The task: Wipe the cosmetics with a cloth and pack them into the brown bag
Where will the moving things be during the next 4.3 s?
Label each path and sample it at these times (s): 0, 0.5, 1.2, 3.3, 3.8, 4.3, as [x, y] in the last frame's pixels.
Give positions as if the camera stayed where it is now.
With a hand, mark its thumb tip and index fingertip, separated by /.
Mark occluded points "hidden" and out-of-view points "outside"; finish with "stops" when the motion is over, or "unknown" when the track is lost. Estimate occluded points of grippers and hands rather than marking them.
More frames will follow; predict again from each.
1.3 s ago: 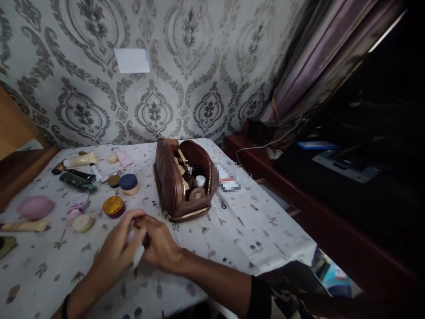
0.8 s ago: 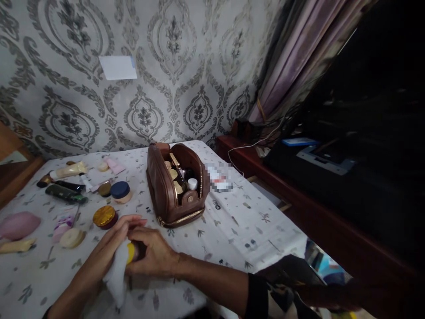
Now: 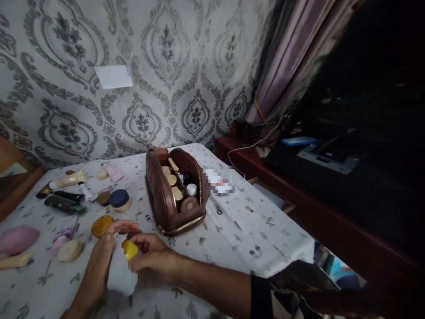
small jar with yellow lid: [131, 250] [132, 237] hidden [122, 254] [130, 263] [177, 182]
white cloth: [120, 270] [129, 264] [116, 258] [109, 266] [111, 282] [115, 279]
left hand: [113, 229]/[129, 227] [120, 238]/[118, 224] [123, 247]/[126, 238] [120, 231]/[127, 235] [119, 237]/[119, 254] [119, 237]/[120, 257]
right hand: [123, 276]/[124, 251] [128, 248]/[127, 236] [128, 255]/[118, 251] [114, 277]/[115, 237] [123, 284]/[126, 249] [176, 190]/[171, 177]

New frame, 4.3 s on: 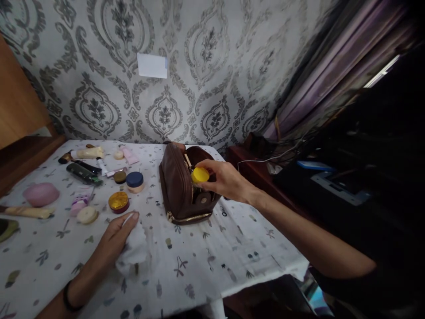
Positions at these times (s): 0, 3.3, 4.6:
small jar with yellow lid: [201, 175] hidden [195, 198]
white cloth: [133, 246] [136, 241] [136, 224]
left hand: [142, 212]/[137, 229] [143, 212]/[138, 226] [110, 170]/[110, 170]
right hand: [198, 182]/[195, 170] [186, 190]/[192, 204] [130, 221]/[138, 233]

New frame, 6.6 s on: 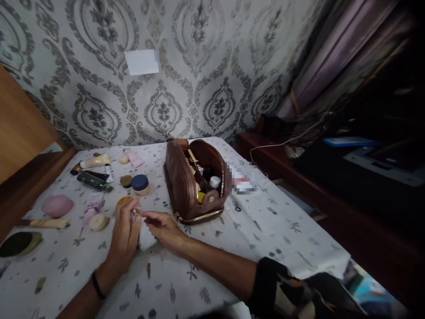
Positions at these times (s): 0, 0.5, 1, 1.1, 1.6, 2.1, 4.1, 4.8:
white cloth: [144, 232] [127, 231] [131, 228] [132, 227] [133, 240] [119, 228] [130, 213] [125, 218]
small pale pink tube with shiny cap: [138, 214] [139, 215] [140, 215] [140, 215] [136, 233] [135, 224] [152, 217] [146, 219]
left hand: [138, 215]/[140, 200] [123, 204]/[126, 207] unknown
right hand: [140, 226]/[136, 216] [136, 243]/[128, 231] [143, 219]/[140, 209] [143, 219]/[140, 208] [134, 239]/[127, 225] [138, 230]/[134, 217] [155, 211]/[146, 212] [147, 223]/[141, 218]

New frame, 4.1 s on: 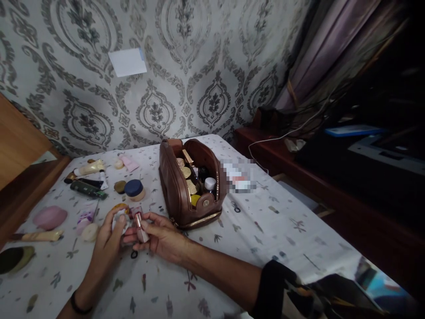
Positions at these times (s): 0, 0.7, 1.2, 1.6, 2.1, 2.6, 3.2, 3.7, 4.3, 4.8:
white cloth: [121, 222] [115, 229] [112, 223] [118, 224] [126, 227] [131, 227] stops
small pale pink tube with shiny cap: [141, 227] [135, 230] [136, 225] [131, 235] [132, 233] hidden hidden hidden hidden hidden
left hand: [124, 213]/[127, 208] [114, 211]/[118, 212] [111, 214]/[116, 212] [121, 218]/[126, 208] [127, 220]/[134, 212] [144, 233]/[139, 206] [147, 234]/[141, 207] stops
right hand: [143, 221]/[137, 221] [134, 234]/[131, 228] [137, 227]/[136, 219] [130, 237]/[131, 227] [131, 236]/[134, 225] [133, 228]/[138, 219] stops

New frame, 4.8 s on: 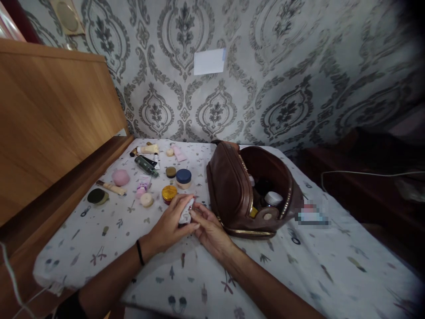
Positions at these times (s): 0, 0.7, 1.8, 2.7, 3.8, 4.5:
white cloth: [187, 212] [186, 212] [187, 215] [176, 207] [175, 206] [175, 220]
small pale pink tube with shiny cap: hidden hidden hidden [183, 229] [183, 223] [196, 222]
left hand: [197, 223]/[196, 195] [197, 223]/[195, 196] [194, 220]/[199, 200] [182, 204]/[185, 200] [179, 199]/[181, 201] [177, 211]/[175, 205]
right hand: [191, 211]/[190, 204] [190, 211]/[189, 204] [192, 210]/[193, 202] [181, 229]/[175, 222] [185, 230]/[182, 209] [190, 229]/[192, 219]

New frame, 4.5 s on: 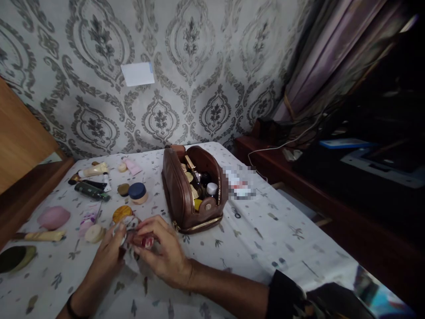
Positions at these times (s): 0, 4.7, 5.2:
right hand: [135, 251]/[136, 239] [193, 161]/[190, 163] [198, 163]/[193, 166]

